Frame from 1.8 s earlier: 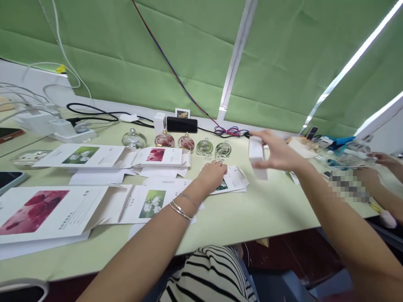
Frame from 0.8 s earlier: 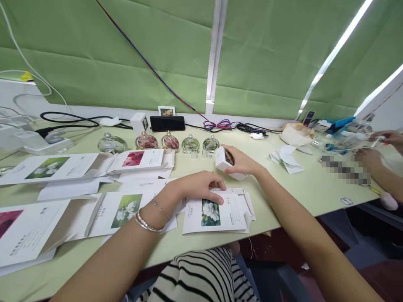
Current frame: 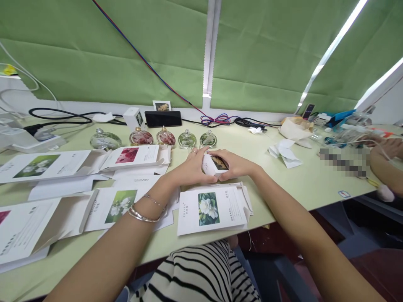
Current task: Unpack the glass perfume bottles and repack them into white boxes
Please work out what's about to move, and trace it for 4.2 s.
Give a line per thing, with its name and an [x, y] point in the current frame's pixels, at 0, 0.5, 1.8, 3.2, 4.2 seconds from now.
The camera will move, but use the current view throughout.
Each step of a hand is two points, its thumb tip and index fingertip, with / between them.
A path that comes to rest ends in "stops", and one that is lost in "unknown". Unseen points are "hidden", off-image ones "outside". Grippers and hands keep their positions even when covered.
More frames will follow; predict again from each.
white box with yellow flower picture: [215, 164] [219, 160] [241, 159] [251, 165] [251, 165]
left hand: [217, 180]/[209, 147] [209, 157]/[214, 145] [209, 173]/[208, 168] [207, 170]/[207, 170] [210, 159]/[213, 151]
right hand: [219, 181]/[206, 154] [222, 174]/[211, 149] [246, 171]/[234, 152] [225, 178]/[215, 156] [210, 154]/[210, 147]

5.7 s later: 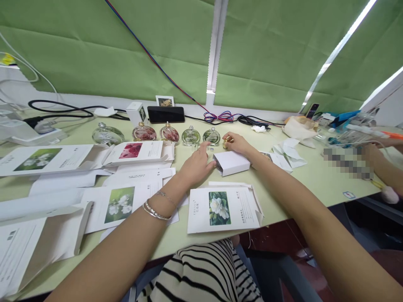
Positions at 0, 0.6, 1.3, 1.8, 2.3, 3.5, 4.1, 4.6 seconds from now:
white box with yellow flower picture: [274, 161] [274, 161] [274, 161] [274, 161] [274, 161] [255, 119] [249, 127] [246, 171]
round perfume bottle with gold neck: hidden hidden [213, 162] [203, 160] [218, 135] [235, 138] stops
left hand: [214, 162]/[209, 145] [213, 156]/[210, 145] [216, 166]/[212, 165] [204, 152]/[205, 153] [209, 145]/[205, 142] [221, 155]/[213, 136] [210, 156]/[224, 148] [216, 159]/[229, 163]
right hand: [225, 144]/[222, 140] [231, 145]/[229, 140] [230, 176]/[216, 153] [225, 176]/[217, 150] [222, 141]/[222, 135] [258, 110]/[247, 116] [247, 135]/[241, 123] [256, 177]/[241, 168]

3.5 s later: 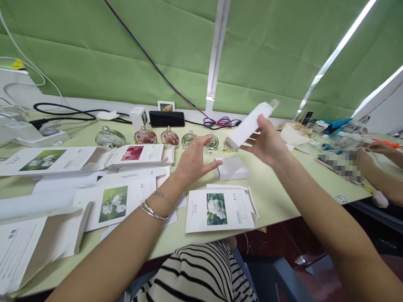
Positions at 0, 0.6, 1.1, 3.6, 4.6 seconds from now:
white box with yellow flower picture: [251, 126] [246, 133] [243, 174] [209, 202] [209, 202]
white box with white flower picture: [139, 117] [139, 117] [139, 117] [145, 91] [252, 163]
flattened white box with gardenia picture: [220, 209] [220, 209] [220, 209] hidden [209, 166]
left hand: [219, 159]/[212, 141] [209, 160]/[223, 152] [214, 162]/[227, 166] unknown
right hand: [254, 117]/[244, 122] [243, 140]/[238, 129] [253, 181]/[239, 172] [143, 82]/[152, 84] [246, 177]/[243, 145]

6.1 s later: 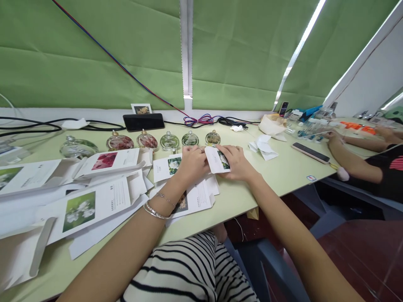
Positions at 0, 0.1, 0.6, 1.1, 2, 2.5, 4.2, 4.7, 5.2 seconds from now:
white box with white flower picture: [219, 160] [224, 160] [256, 166] [260, 169] stops
small clear bottle cap: hidden hidden [216, 163] [215, 160] [211, 150] [219, 155] [221, 148] stops
left hand: [210, 162]/[209, 164] [214, 162]/[211, 164] [215, 165]/[211, 166] [217, 162]/[214, 162] [218, 152]/[216, 148] [222, 163]/[224, 150] [218, 165]/[222, 156] stops
right hand: [218, 172]/[216, 147] [225, 174]/[223, 148] [253, 174]/[254, 156] [236, 177]/[237, 152] [220, 170]/[219, 160] [227, 155]/[223, 149] [220, 150]/[228, 156] [235, 141]/[234, 142] [225, 156]/[228, 154]

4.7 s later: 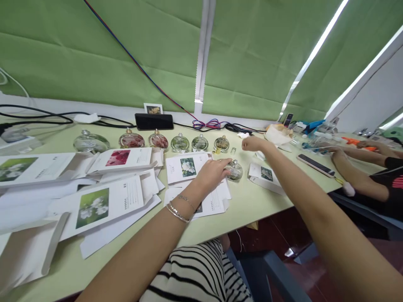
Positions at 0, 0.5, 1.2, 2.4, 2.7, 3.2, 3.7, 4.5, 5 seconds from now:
white box with white flower picture: [268, 177] [268, 177] [268, 177] [247, 168] [258, 164] [262, 163] [246, 171] [254, 166] [265, 172]
round clear perfume bottle with silver neck: [234, 170] [235, 171] [238, 143] stops
left hand: [229, 171]/[232, 160] [229, 171]/[231, 159] [228, 173]/[226, 158] [232, 172]/[243, 160] [228, 180]/[246, 172] [243, 186]/[249, 159] [237, 171]/[245, 166] [235, 169]/[243, 160] [243, 179]/[238, 177]
right hand: [244, 147]/[243, 148] [236, 162]/[237, 160] [241, 143]/[242, 141] [251, 152]/[247, 152] [261, 160]/[261, 153] [274, 160]/[278, 160] [260, 158]/[253, 160] [271, 161]/[267, 161] [274, 165]/[280, 164]

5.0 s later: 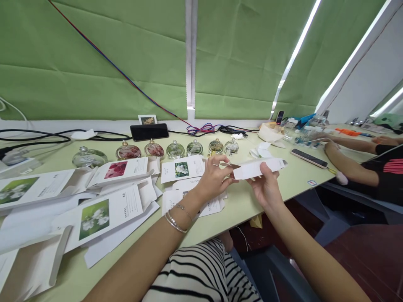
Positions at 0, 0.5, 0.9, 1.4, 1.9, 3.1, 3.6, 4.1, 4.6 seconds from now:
white box with yellow flower picture: [200, 204] [200, 204] [200, 204] [200, 204] [200, 204] [238, 200] [265, 187] stops
white box with white flower picture: [257, 169] [320, 145] [258, 180] [246, 178] [243, 164] [248, 160] stops
flattened white box with gardenia picture: [182, 169] [182, 169] [182, 169] [182, 169] [182, 169] [182, 169] [182, 169] [188, 173] [189, 176]
white cardboard box liner: hidden hidden hidden hidden hidden [226, 185] [265, 199] [269, 199] [269, 199]
white cardboard box liner: [232, 169] [258, 183] [268, 187] hidden hidden hidden hidden hidden hidden
left hand: [236, 178]/[232, 177] [225, 182]/[232, 182] [223, 180]/[231, 179] [225, 181]/[231, 181] [226, 180]/[229, 183] [140, 231]/[144, 222] [150, 233]/[151, 223] [140, 234]/[145, 240] [117, 256]/[123, 246]
right hand: [262, 162]/[269, 160] [306, 162]/[310, 144] [249, 194]/[245, 182] [250, 181]/[241, 182] [252, 169]/[240, 165] [242, 210]/[229, 203] [272, 190]/[259, 180] [211, 177]/[202, 170] [143, 222]/[128, 201]

